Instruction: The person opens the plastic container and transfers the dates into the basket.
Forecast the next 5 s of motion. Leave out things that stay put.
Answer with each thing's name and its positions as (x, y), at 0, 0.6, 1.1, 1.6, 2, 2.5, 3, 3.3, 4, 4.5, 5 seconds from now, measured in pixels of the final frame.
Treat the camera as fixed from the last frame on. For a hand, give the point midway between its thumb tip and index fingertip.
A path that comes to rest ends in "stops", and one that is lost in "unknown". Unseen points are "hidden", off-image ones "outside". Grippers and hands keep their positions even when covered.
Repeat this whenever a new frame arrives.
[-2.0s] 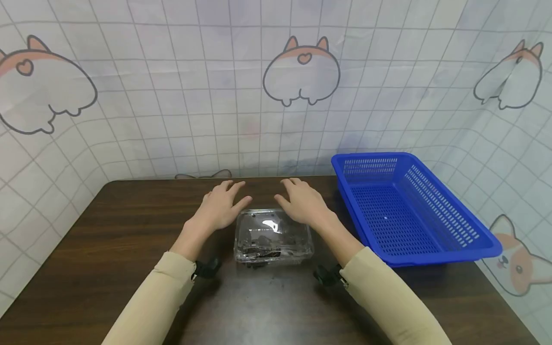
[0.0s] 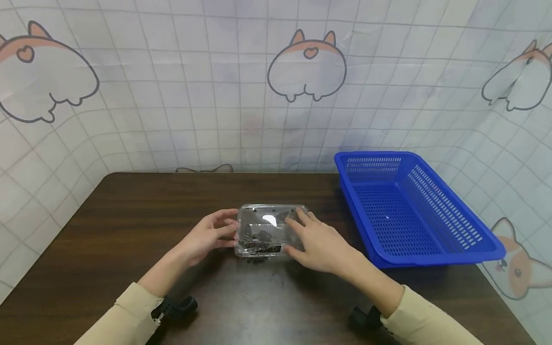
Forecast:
clear plastic clamshell container: (273, 231) (275, 232) (274, 232) (272, 230) (271, 230) (271, 229) (272, 230) (271, 229) (271, 223) stops
right hand: (284, 231) (289, 228) (288, 229) (294, 228) (295, 226) (298, 221) (299, 209) (302, 196) (302, 182) (296, 176) (296, 177)

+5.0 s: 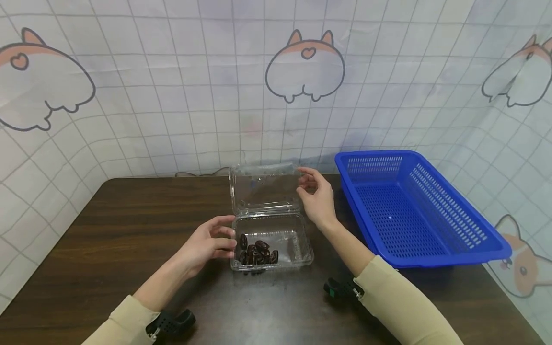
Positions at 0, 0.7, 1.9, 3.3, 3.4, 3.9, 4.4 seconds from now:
right hand: (296, 179) (296, 186) (297, 196) (262, 242) (262, 243) (264, 241) (269, 236)

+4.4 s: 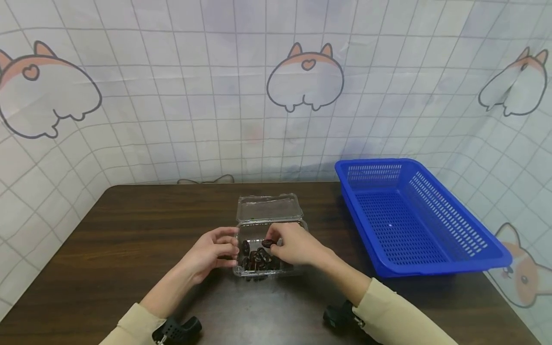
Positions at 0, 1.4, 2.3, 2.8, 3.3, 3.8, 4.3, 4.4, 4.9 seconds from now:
dark brown date: (268, 243) (314, 215) (374, 208) (381, 217) (397, 257) stops
right hand: (269, 242) (315, 220) (373, 214) (380, 222) (381, 228) (362, 217) (310, 229) (303, 231) (280, 238)

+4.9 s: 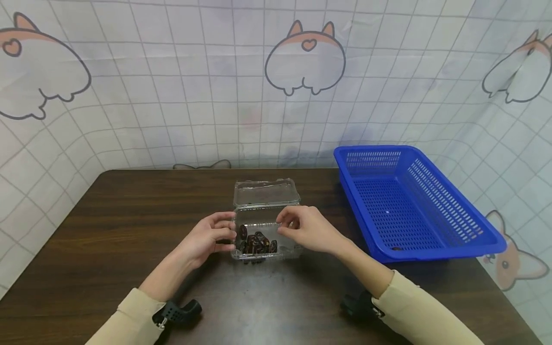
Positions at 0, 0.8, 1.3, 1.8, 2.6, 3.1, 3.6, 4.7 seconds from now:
dark brown date: (260, 236) (260, 236) (259, 236) (261, 236) (269, 222) (278, 215) (294, 209) (345, 194)
right hand: (277, 225) (262, 231) (260, 235) (262, 232) (268, 222) (276, 215) (292, 207) (340, 191)

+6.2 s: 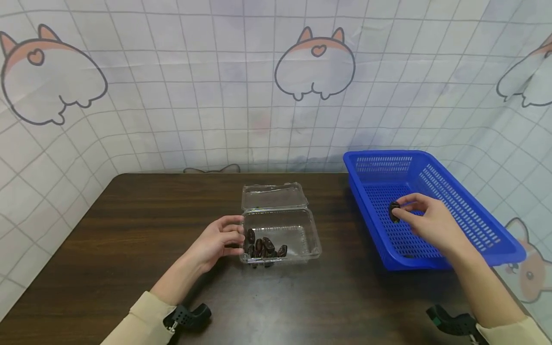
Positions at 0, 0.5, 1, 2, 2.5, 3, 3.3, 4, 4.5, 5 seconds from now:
dark brown date: (394, 211) (387, 226) stops
dark brown date: (282, 251) (282, 251) (282, 251) (282, 251) (282, 251) (282, 251) (282, 251) (282, 249) (282, 250) (278, 238)
right hand: (389, 206) (390, 213) (375, 205) (315, 211) (296, 223) (284, 233) (280, 235) (283, 244) (283, 247) (278, 236)

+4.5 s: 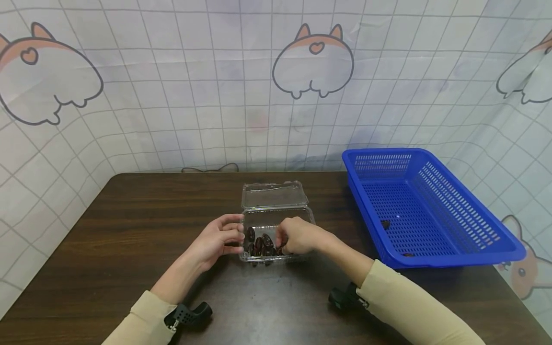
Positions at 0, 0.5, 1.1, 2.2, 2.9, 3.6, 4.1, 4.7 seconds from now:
dark brown date: (280, 249) (276, 238) (293, 214) (361, 191) (386, 195) (392, 205) (391, 211) (407, 251)
right hand: (282, 246) (277, 235) (291, 213) (355, 192) (381, 195) (387, 205) (389, 208) (370, 206)

